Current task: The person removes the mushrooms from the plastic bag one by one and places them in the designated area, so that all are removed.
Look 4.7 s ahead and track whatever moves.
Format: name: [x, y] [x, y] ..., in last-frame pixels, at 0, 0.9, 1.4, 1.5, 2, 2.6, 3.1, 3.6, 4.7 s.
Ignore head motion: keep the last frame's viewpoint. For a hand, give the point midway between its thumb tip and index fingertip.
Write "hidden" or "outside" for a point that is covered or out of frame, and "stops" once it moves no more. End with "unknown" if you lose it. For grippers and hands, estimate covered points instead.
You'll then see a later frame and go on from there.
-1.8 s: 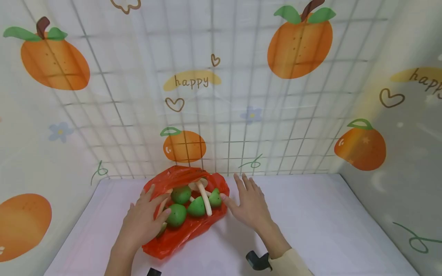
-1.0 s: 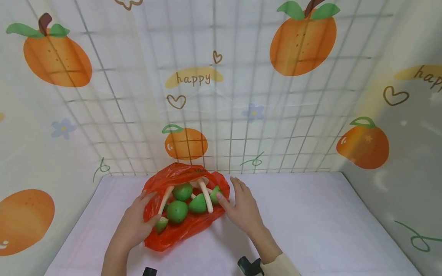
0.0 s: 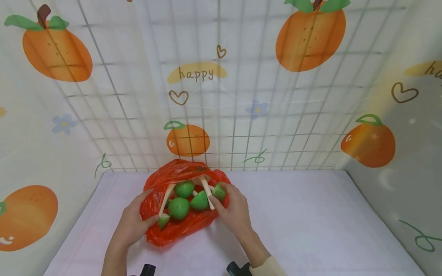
green-capped mushroom with white stem: [206, 187] [207, 188] [207, 188] [206, 188] [208, 186] [210, 184] [209, 183] [211, 183] [215, 185]
right hand: [229, 188] [226, 197] [225, 201] [225, 201] [229, 195] [236, 188] [237, 185] [239, 184] [246, 181]

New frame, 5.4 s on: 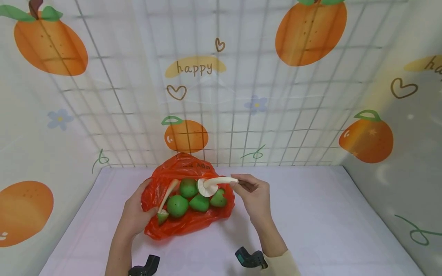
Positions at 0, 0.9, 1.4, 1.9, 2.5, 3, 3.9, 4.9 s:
green-capped mushroom with white stem: [213, 182] [208, 185] [211, 178] [239, 166] [254, 172] [259, 177] [265, 181] [273, 177]
right hand: [245, 177] [246, 176] [254, 171] [280, 166] [290, 172] [293, 177] [301, 188] [303, 194]

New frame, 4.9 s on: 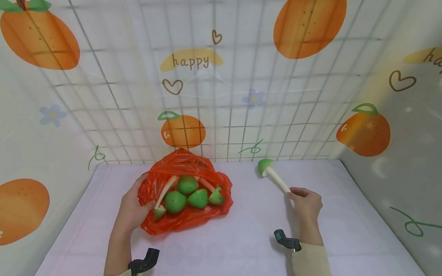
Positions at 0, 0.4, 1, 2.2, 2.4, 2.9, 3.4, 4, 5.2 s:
right hand: [301, 189] [301, 189] [304, 184] [238, 173] [224, 175] [210, 178] [207, 179] stops

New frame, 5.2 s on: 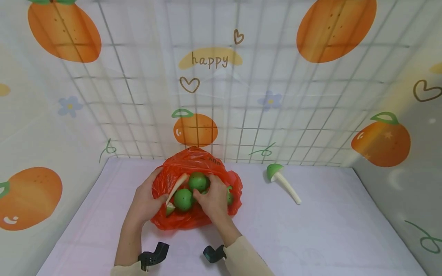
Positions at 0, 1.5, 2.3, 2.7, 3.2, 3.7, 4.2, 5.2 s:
green-capped mushroom with white stem: [198, 182] [188, 192] [212, 178] [238, 169] [269, 168] [278, 176] [274, 183] [270, 185]
right hand: [214, 180] [205, 194] [229, 181] [254, 171] [283, 170] [292, 178] [285, 184] [280, 184]

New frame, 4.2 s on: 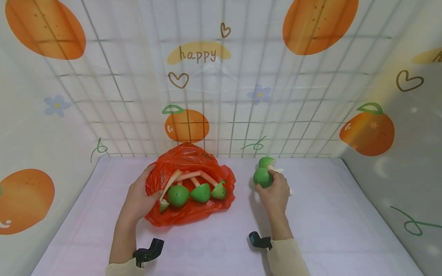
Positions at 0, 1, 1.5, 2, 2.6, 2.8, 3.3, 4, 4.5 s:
green-capped mushroom with white stem: [265, 176] [261, 179] [260, 179] [260, 181] [265, 190] stops
right hand: [277, 177] [272, 177] [271, 175] [268, 173] [249, 170] [243, 172] [231, 177] [235, 179] [235, 182]

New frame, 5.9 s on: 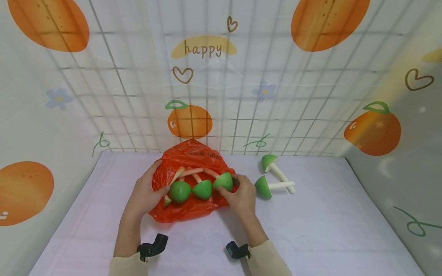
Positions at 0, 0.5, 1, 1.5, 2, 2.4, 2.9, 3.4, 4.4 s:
green-capped mushroom with white stem: [221, 180] [221, 176] [218, 175] [216, 176] [243, 165] [271, 161] [290, 166] [302, 170] [303, 183]
right hand: [239, 179] [240, 175] [238, 174] [237, 175] [264, 165] [291, 163] [309, 166] [322, 170] [324, 183]

